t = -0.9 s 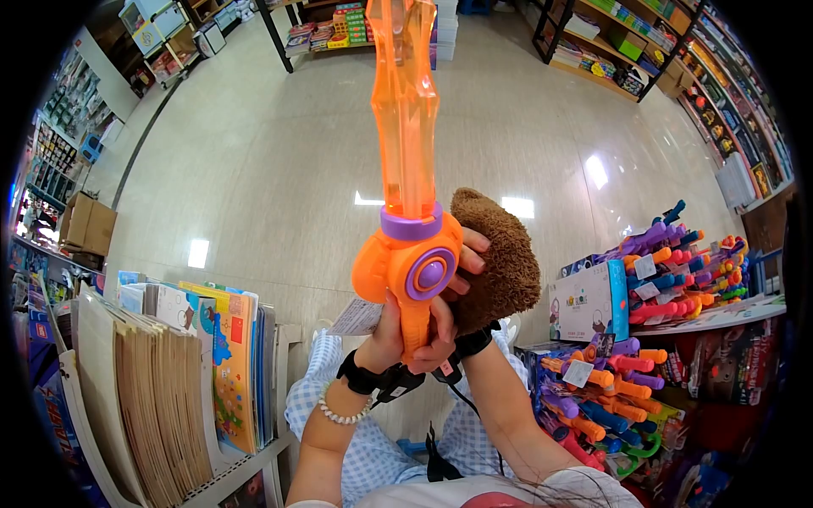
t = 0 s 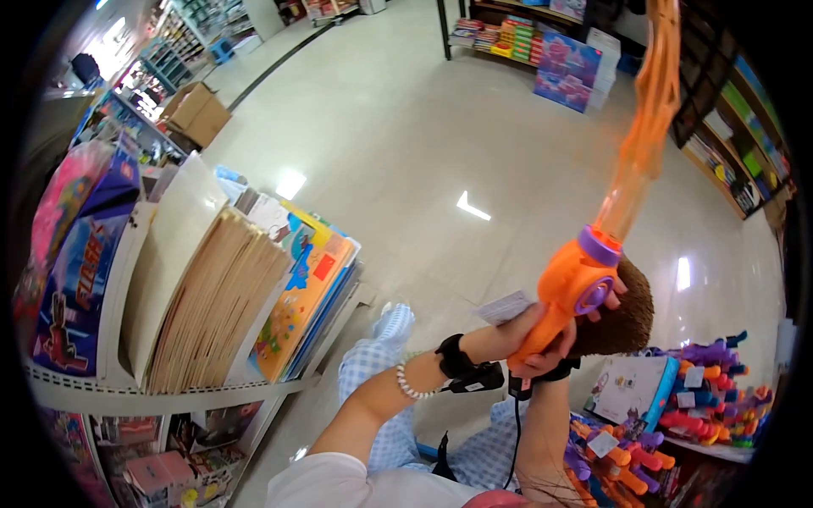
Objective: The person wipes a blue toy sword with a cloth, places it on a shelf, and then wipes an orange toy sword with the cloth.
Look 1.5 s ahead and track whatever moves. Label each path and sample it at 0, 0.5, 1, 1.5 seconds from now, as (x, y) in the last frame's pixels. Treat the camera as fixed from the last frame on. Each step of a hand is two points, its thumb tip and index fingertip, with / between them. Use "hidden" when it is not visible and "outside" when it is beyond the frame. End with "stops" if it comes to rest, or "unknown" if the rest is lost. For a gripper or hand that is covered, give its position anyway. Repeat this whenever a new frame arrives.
orange toy sword: (602, 241) (600, 238) (585, 219) (497, 189)
brown fluffy cloth: (622, 311) (620, 309) (611, 291) (538, 246)
left hand: (535, 289)/(555, 349) (540, 296)/(552, 349) (533, 280)/(551, 332) (478, 236)/(503, 269)
right hand: (580, 309)/(598, 293) (566, 320)/(579, 300) (550, 320)/(564, 298) (549, 241)/(530, 232)

